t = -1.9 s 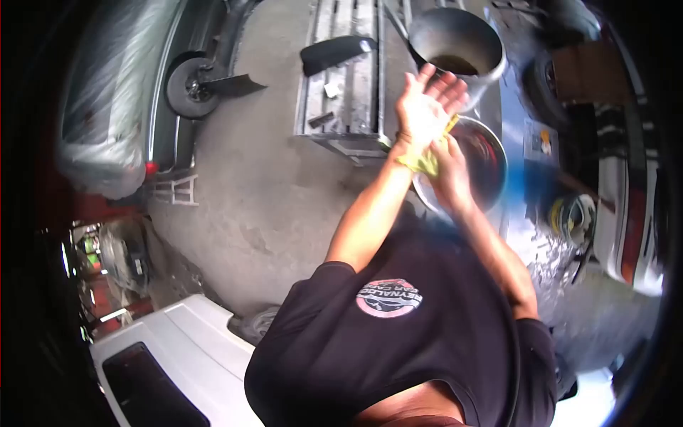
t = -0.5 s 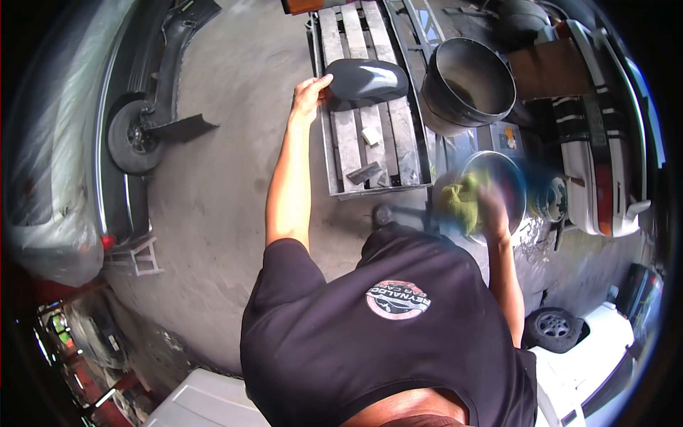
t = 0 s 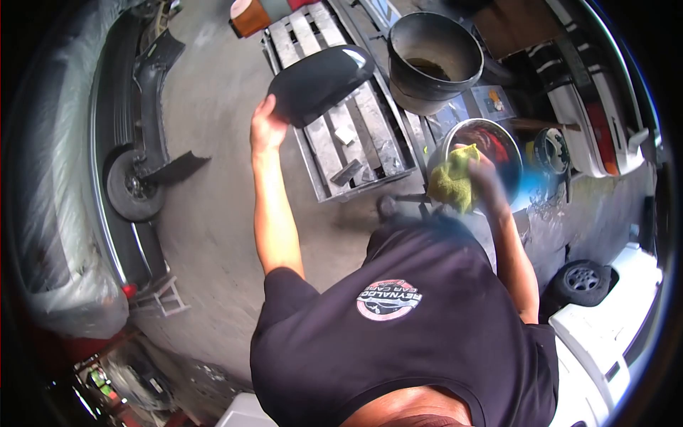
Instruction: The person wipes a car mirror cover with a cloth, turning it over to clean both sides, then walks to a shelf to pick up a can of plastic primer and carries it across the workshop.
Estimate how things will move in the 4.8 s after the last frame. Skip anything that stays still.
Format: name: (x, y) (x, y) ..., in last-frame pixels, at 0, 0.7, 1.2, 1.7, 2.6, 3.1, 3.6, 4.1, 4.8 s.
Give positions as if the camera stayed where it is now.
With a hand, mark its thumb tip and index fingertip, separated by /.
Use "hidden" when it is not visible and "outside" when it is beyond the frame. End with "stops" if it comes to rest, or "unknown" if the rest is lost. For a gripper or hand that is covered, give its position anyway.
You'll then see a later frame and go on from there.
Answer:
black car mirror cover: (320, 83) (498, 131) (560, 166) (565, 171) (555, 149) (555, 148) (564, 161) (563, 158) (556, 160)
yellow cloth: (454, 178) (525, 158) (558, 134) (540, 132) (574, 139) (563, 128) (544, 148) (553, 140) (562, 118)
left hand: (272, 97)/(283, 88) (460, 137)/(454, 120) (537, 178)/(535, 168) (541, 182)/(540, 173) (529, 165)/(526, 149) (536, 169)/(530, 157) (540, 188)/(535, 173) (541, 189)/(529, 164) (537, 179)/(534, 158)
right hand: (471, 161)/(456, 147) (546, 148)/(537, 133) (551, 147)/(549, 131) (547, 136)/(543, 125) (572, 161)/(571, 143) (548, 153)/(553, 134) (549, 115)/(536, 105) (556, 108)/(549, 101) (551, 137)/(555, 118)

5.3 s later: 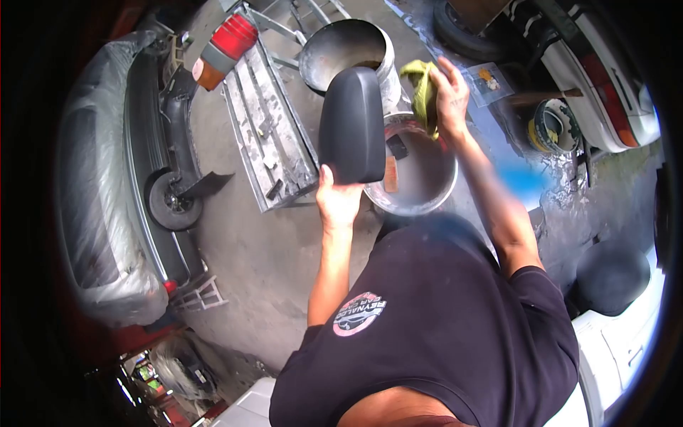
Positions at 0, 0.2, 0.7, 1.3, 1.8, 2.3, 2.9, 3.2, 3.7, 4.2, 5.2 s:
black car mirror cover: (352, 126) (364, 120) (340, 96) (354, 110) (366, 130) (376, 141) (380, 136) (380, 139) (366, 109) (402, 125) (414, 146)
yellow cloth: (423, 94) (379, 76) (388, 127) (398, 71) (379, 62) (367, 73) (364, 111) (406, 80) (409, 132) (442, 133) (382, 141)
left hand: (323, 165)/(340, 146) (334, 150)/(353, 132) (323, 144)/(345, 123) (325, 142)/(346, 124) (344, 149)/(365, 135) (351, 171)/(353, 150) (367, 172)/(360, 152) (370, 175)/(361, 154) (369, 156)/(356, 132) (364, 246)/(362, 244) (390, 195)/(383, 183)
right hand: (433, 72)/(439, 59) (375, 87)/(372, 66) (370, 83)/(363, 52) (409, 74)/(404, 59) (375, 110)/(364, 85) (384, 78)/(376, 70) (364, 155)/(355, 138) (412, 79)/(409, 70) (398, 109)/(389, 102) (426, 130)/(428, 117) (387, 182)/(381, 159)

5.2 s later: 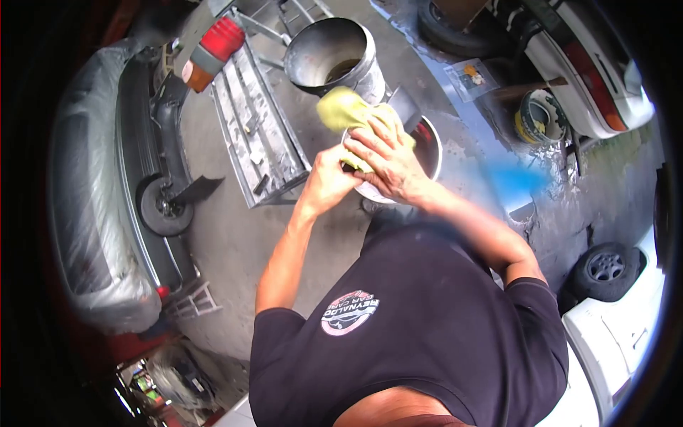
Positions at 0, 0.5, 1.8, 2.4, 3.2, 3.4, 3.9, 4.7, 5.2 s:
black car mirror cover: (390, 123) (362, 147) (369, 142) (367, 156) (350, 154) (355, 135) (351, 148) (361, 141) (363, 146)
yellow cloth: (357, 117) (337, 142) (413, 87) (386, 113) (402, 150) (404, 150) (402, 111) (382, 121) (348, 112)
left hand: (368, 171)/(361, 161) (353, 182)/(343, 178) (376, 167)/(370, 155) (374, 179)/(368, 170) (345, 182)/(353, 173) (339, 175)/(322, 152) (336, 169)/(338, 155) (332, 159)/(340, 143) (332, 161)/(340, 143)
right hand: (364, 158)/(357, 135) (357, 171)/(347, 150) (418, 80)/(407, 79) (388, 116)/(378, 112) (389, 145)/(387, 140) (392, 146)/(392, 140) (397, 121)/(398, 101) (386, 126)/(372, 103) (368, 147)/(352, 136)

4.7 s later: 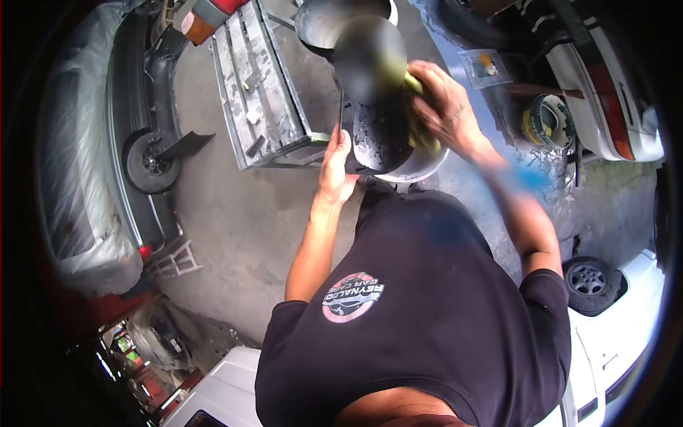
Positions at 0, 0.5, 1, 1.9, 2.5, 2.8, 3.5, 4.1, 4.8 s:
black car mirror cover: (379, 115) (382, 121) (374, 119) (375, 105) (376, 102) (379, 99) (365, 95) (363, 86) (364, 96)
yellow cloth: (411, 98) (369, 81) (382, 86) (390, 112) (383, 116) (386, 121) (380, 106) (383, 93) (385, 84)
left hand: (345, 131)/(355, 113) (346, 133)/(356, 113) (340, 132)/(354, 111) (324, 129)/(361, 114) (326, 128)/(359, 113) (329, 123)/(359, 110) (332, 121)/(345, 98) (349, 118)/(335, 91) (351, 129)/(336, 95)
right hand: (414, 105)/(404, 77) (386, 122)/(371, 108) (408, 106)/(393, 87) (366, 155)/(361, 149) (377, 161)/(367, 160) (369, 172)/(349, 166) (394, 164)/(387, 160) (390, 143)/(377, 128) (396, 124)/(380, 108)

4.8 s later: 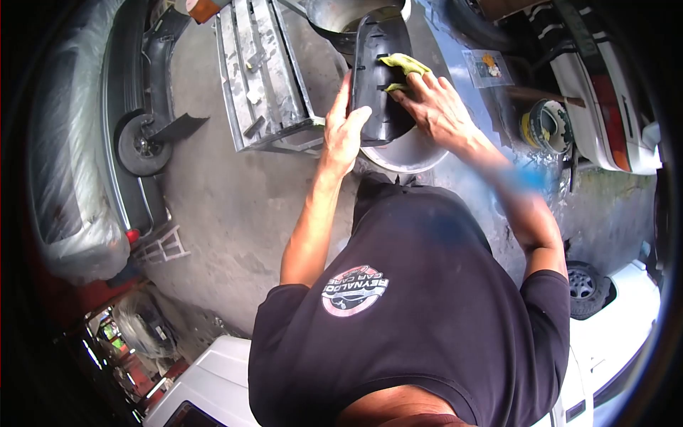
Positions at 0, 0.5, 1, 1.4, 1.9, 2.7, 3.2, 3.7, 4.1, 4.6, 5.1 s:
black car mirror cover: (382, 77) (383, 73) (369, 50) (355, 52) (338, 52) (360, 56) (400, 94) (401, 100) (350, 46) (298, 50) (336, 49)
yellow cloth: (403, 68) (405, 71) (421, 77) (419, 101) (450, 82) (443, 69) (410, 33) (412, 34) (437, 84) (397, 112) (369, 103)
left hand: (367, 109)/(353, 73) (364, 106)/(355, 69) (360, 87)/(338, 58) (346, 80)/(329, 59) (321, 79)/(316, 58) (349, 97)/(330, 60) (371, 127)/(363, 79) (368, 132)/(371, 85) (313, 107)/(312, 62) (325, 80)/(337, 62) (338, 87)/(358, 70)
right hand: (411, 109)/(396, 92) (409, 111)/(388, 94) (405, 131)/(383, 108) (433, 106)/(414, 75) (471, 69)/(462, 51) (472, 42)/(467, 27) (421, 57)/(411, 44) (429, 47)/(417, 30) (437, 57)/(436, 49) (401, 94)/(393, 86) (388, 121)/(379, 115)

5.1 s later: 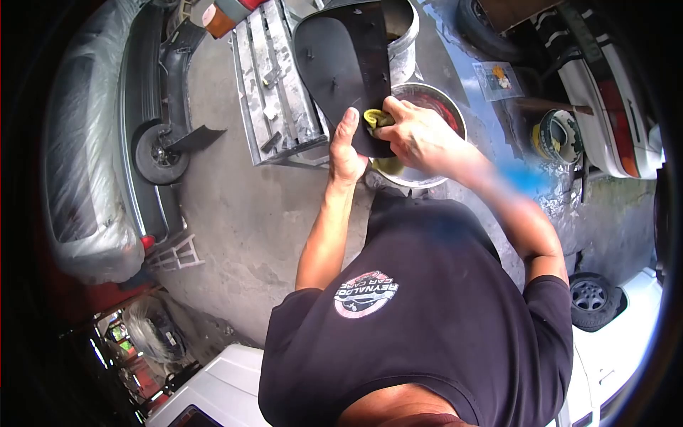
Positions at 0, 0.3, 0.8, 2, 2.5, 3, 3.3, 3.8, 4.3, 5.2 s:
black car mirror cover: (346, 73) (352, 67) (349, 59) (329, 84) (332, 85) (345, 69) (342, 70) (343, 81) (337, 90) (308, 137)
yellow cloth: (378, 123) (377, 108) (376, 110) (397, 133) (403, 135) (377, 123) (378, 128) (381, 93) (367, 67) (269, 85)
left hand: (348, 109)/(367, 91) (353, 108)/(374, 91) (338, 100)/(372, 85) (302, 98)/(345, 80) (314, 99)/(345, 81) (326, 92)/(361, 76) (324, 92)/(362, 78) (335, 99)/(355, 87) (332, 116)/(339, 103) (333, 167)/(331, 177)
right hand: (395, 140)/(387, 134) (390, 124)/(386, 118) (393, 133)/(378, 118) (417, 139)/(401, 125) (415, 136)/(394, 123) (395, 145)/(379, 131) (402, 150)/(382, 137) (397, 119)/(374, 101) (382, 71)/(352, 43) (287, 107)/(266, 91)

